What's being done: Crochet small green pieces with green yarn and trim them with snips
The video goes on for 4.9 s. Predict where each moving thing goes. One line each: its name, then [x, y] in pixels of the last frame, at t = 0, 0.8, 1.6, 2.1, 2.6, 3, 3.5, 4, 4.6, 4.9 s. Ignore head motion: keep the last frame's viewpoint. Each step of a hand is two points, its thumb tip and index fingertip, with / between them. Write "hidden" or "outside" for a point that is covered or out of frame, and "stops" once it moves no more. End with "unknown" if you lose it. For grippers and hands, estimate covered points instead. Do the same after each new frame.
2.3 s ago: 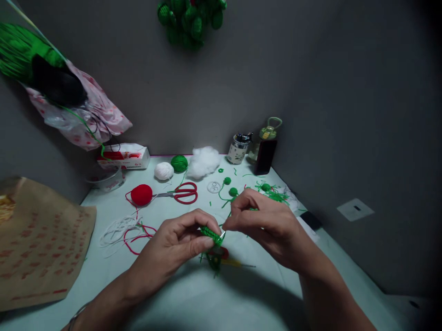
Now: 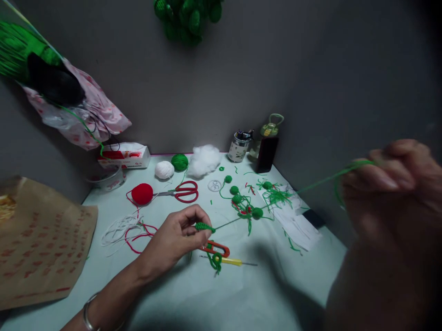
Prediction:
green and red crocheted watermelon slice: [203, 227] [211, 233] [213, 234] [210, 230] [202, 226] [207, 232] [208, 230] [212, 231] [213, 234] [208, 226]
metal yarn needle: hidden [224, 228] [224, 231] [219, 229] [265, 204] [308, 182] [371, 148] [223, 229] [220, 231] [214, 222]
left hand: [214, 232]/[209, 230] [217, 239]/[218, 235] [219, 240]/[220, 237] [217, 235]/[216, 228] [216, 229]/[208, 227] [216, 238]/[206, 233] [216, 234]/[208, 232] [216, 236]/[221, 232] [216, 238]/[221, 237] [214, 226]/[211, 225]
right hand: [399, 150]/[374, 160] [237, 219]/[230, 227] [233, 225]/[227, 231] [222, 226]/[219, 230] [216, 231]/[208, 235] [286, 170]/[288, 180] [355, 147]/[360, 155] [237, 219]/[228, 225] [232, 223]/[224, 230] [217, 219]/[214, 222]

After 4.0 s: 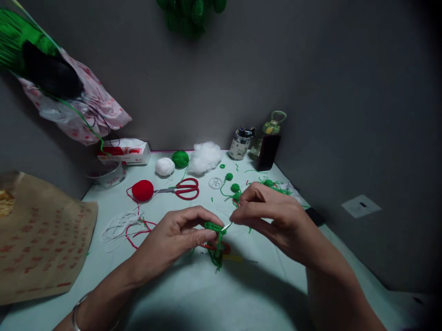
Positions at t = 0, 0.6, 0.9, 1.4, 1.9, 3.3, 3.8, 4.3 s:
green and red crocheted watermelon slice: [215, 228] [216, 231] [211, 223] [207, 223] [210, 237] [213, 225] stops
metal yarn needle: [227, 226] [223, 229] [217, 219] hidden hidden [223, 218] stops
left hand: [220, 233]/[224, 229] [220, 235]/[224, 234] [217, 223]/[214, 222] [221, 231]/[211, 226] [215, 246]/[208, 236] [214, 223]/[216, 221] stops
right hand: [240, 217]/[231, 223] [236, 221]/[228, 228] [221, 217]/[217, 220] [221, 228]/[213, 231] [338, 151]/[335, 164] [233, 212]/[228, 218] [233, 215]/[225, 220] [223, 218]/[217, 220]

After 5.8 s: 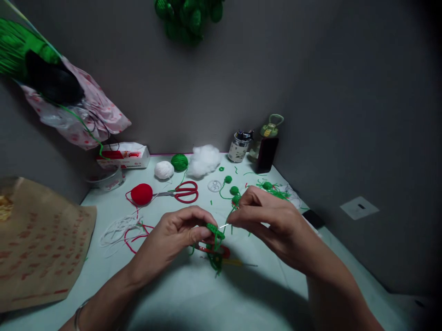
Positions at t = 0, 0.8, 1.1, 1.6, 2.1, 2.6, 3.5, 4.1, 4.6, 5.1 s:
green and red crocheted watermelon slice: [215, 232] [217, 237] [215, 235] [211, 232] [203, 232] [214, 234] [215, 240] [211, 239] [208, 235] [216, 237]
metal yarn needle: [224, 226] [219, 231] [219, 226] [278, 192] [361, 145] [240, 221] [223, 231] [279, 191] [341, 147] [232, 229]
left hand: [214, 227]/[217, 227] [216, 232]/[218, 232] [216, 233]/[215, 230] [217, 232]/[205, 229] [210, 237]/[199, 231] [216, 231]/[215, 228] [214, 233]/[215, 234] [213, 223]/[209, 227] [211, 229]/[203, 230] [218, 230]/[218, 232]
right hand: [239, 218]/[228, 225] [230, 229]/[219, 233] [227, 225]/[221, 228] [220, 229]/[209, 235] [356, 154]/[353, 171] [251, 216]/[244, 219] [241, 223]/[230, 233] [217, 229]/[204, 231] [338, 158]/[336, 165] [246, 225]/[237, 229]

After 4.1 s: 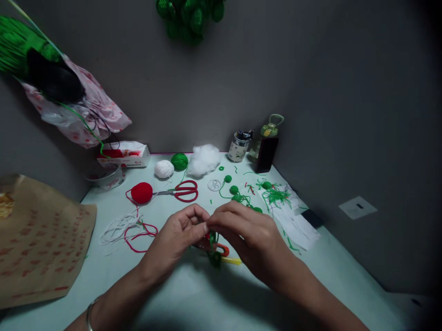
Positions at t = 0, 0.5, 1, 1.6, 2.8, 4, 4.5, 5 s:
metal yarn needle: [279, 190] [340, 147] [232, 227] [220, 229] hidden [216, 221] [239, 214] [276, 203]
left hand: [213, 221]/[209, 225] [211, 228]/[203, 228] [218, 228]/[218, 230] [218, 229]/[219, 233] [219, 229]/[216, 231] [215, 224]/[216, 228] [216, 224]/[212, 228] [215, 223]/[209, 224]
right hand: [217, 227]/[204, 229] [336, 157]/[334, 164] [246, 223]/[237, 226] [237, 224]/[227, 234] [441, 153]/[425, 156] [225, 221]/[221, 228] [218, 224]/[207, 225] [270, 202]/[264, 213]

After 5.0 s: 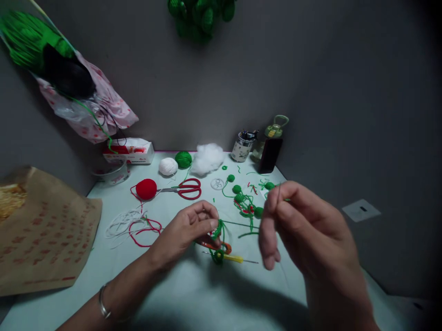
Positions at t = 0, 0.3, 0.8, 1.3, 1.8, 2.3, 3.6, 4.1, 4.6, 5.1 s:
green and red crocheted watermelon slice: [217, 230] [213, 225] [209, 207] [210, 209] [210, 213] [209, 212] [224, 235] [211, 228] [212, 230] [210, 216]
metal yarn needle: [287, 200] [419, 149] [246, 202] [225, 216] [225, 217] [218, 213] [326, 161] [281, 192] [236, 222] [230, 216]
left hand: [222, 219]/[216, 220] [216, 214]/[217, 218] [214, 206]/[213, 213] [216, 209]/[217, 212] [219, 215]/[215, 214] [217, 213]/[213, 212] [230, 244]/[225, 245] [221, 216]/[213, 228] [231, 227]/[227, 233] [217, 216]/[213, 202]
right hand: [280, 199]/[275, 209] [407, 155]/[407, 162] [256, 206]/[252, 207] [240, 218]/[234, 223] [235, 221]/[228, 228] [226, 218]/[219, 217] [316, 154]/[327, 162] [253, 198]/[252, 201] [241, 206]/[239, 209] [232, 212]/[231, 216]

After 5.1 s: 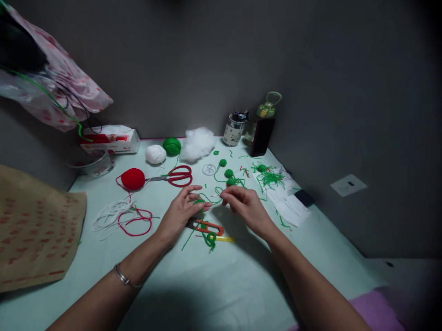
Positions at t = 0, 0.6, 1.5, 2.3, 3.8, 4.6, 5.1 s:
green and red crocheted watermelon slice: [198, 201] [204, 203] [191, 193] [204, 203] [194, 202] [179, 198] [179, 198]
orange-handled thread snips: [207, 226] [204, 225] [224, 207] [221, 207] [225, 206] [228, 210] [223, 210]
left hand: [206, 201]/[202, 187] [210, 207]/[205, 192] [196, 195]/[193, 186] [207, 207]/[207, 196] [200, 196]/[204, 199] [211, 202]/[205, 216] [215, 207]/[210, 218]
right hand: [221, 195]/[220, 200] [212, 209]/[211, 216] [228, 205]/[224, 209] [216, 210]/[212, 211] [221, 212]/[217, 209] [216, 214]/[213, 212] [216, 214]/[213, 217]

